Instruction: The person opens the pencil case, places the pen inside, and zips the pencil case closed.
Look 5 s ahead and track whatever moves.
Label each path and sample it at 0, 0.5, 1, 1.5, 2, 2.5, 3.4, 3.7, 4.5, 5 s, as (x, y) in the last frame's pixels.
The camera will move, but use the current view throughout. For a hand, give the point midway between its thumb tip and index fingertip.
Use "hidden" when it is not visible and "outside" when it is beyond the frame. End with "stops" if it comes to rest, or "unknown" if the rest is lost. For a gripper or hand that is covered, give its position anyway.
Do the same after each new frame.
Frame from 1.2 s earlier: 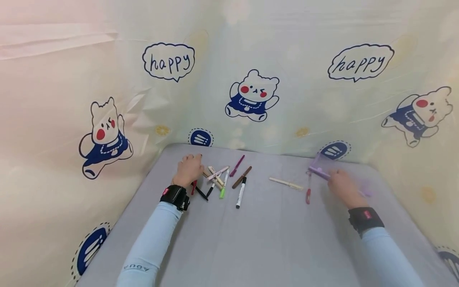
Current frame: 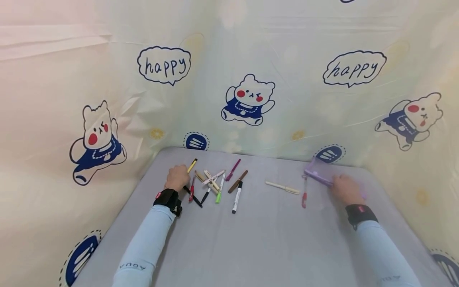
purple mesh pencil case: (333, 175) (330, 180) (336, 189) (332, 193) (327, 196) (324, 199) stops
yellow pen with black ends: (191, 167) (190, 165) (195, 165) (206, 165) (225, 167) (249, 170) (292, 182) (301, 185) (313, 188) hidden
left hand: (178, 178) (180, 175) (187, 174) (198, 175) (219, 175) (244, 179) (287, 190) (297, 195) (309, 199) (308, 197)
right hand: (328, 184) (332, 183) (332, 184) (329, 186) (324, 189) (321, 191) stops

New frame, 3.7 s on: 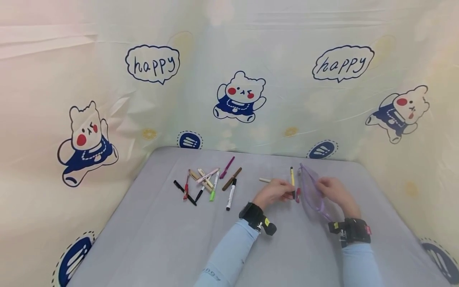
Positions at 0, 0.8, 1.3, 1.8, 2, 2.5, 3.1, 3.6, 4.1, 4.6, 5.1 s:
yellow pen with black ends: (293, 181) (304, 183) hidden hidden hidden hidden hidden hidden hidden hidden hidden
clear pen with red cap: (298, 190) hidden hidden (298, 182) (298, 183) (299, 183) (300, 183) (298, 179) (294, 179) (302, 182) (310, 189)
left hand: (290, 191) (301, 195) (300, 192) (294, 189) (292, 189) (293, 195) (292, 195) (293, 197) (292, 193) (299, 193) (305, 200)

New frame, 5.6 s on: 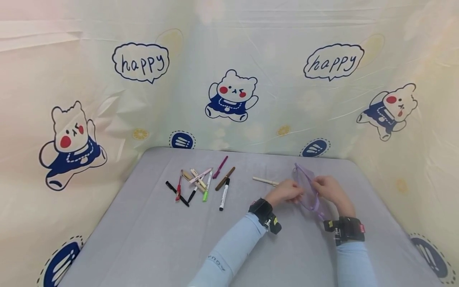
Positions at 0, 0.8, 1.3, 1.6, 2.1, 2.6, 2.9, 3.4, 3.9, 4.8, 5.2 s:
cream pen: (269, 182) (269, 182) (276, 184) (275, 183) (277, 184) (279, 186) (284, 187) (294, 187) (298, 188) hidden hidden
left hand: (296, 194) (276, 185) (264, 182) (263, 182) (264, 184) (270, 187) (277, 189) (289, 188) (293, 189) (283, 185) (261, 181)

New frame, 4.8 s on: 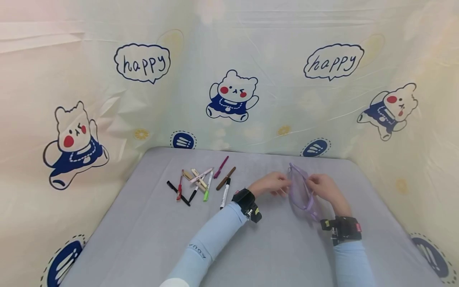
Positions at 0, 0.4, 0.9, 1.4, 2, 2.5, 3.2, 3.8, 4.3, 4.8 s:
white marker with black cap: (225, 194) (225, 194) (225, 194) (225, 194) (228, 194) (244, 191) (267, 189) (282, 191) (291, 191) (300, 195)
left hand: (284, 185) (262, 181) (231, 178) (222, 186) (224, 188) (236, 187) (262, 185) (277, 187) (285, 187) (287, 183)

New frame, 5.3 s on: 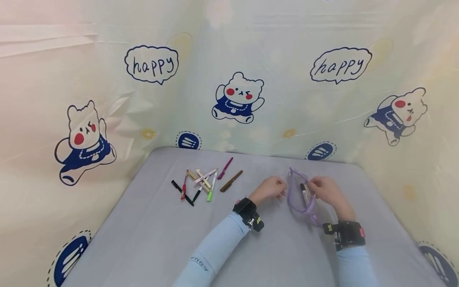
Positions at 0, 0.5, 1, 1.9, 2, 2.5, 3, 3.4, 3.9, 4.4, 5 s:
brown pen: (232, 180) (232, 180) (240, 174) (243, 186) (248, 186) (268, 185) (286, 187) (297, 192) (298, 193) (297, 194) hidden
left hand: (279, 187) (259, 180) (232, 176) (237, 186) (243, 188) (265, 186) (282, 188) (289, 188) (285, 184) (266, 178) (238, 169)

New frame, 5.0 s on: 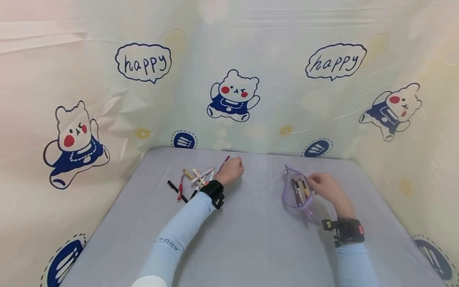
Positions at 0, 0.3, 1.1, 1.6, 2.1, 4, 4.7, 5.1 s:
magenta pen: (226, 160) (226, 161) (225, 162) (232, 166) (247, 168) (302, 196) stops
left hand: (235, 168) (221, 164) (215, 168) (225, 169) (240, 168) (288, 186) (268, 183) (250, 179)

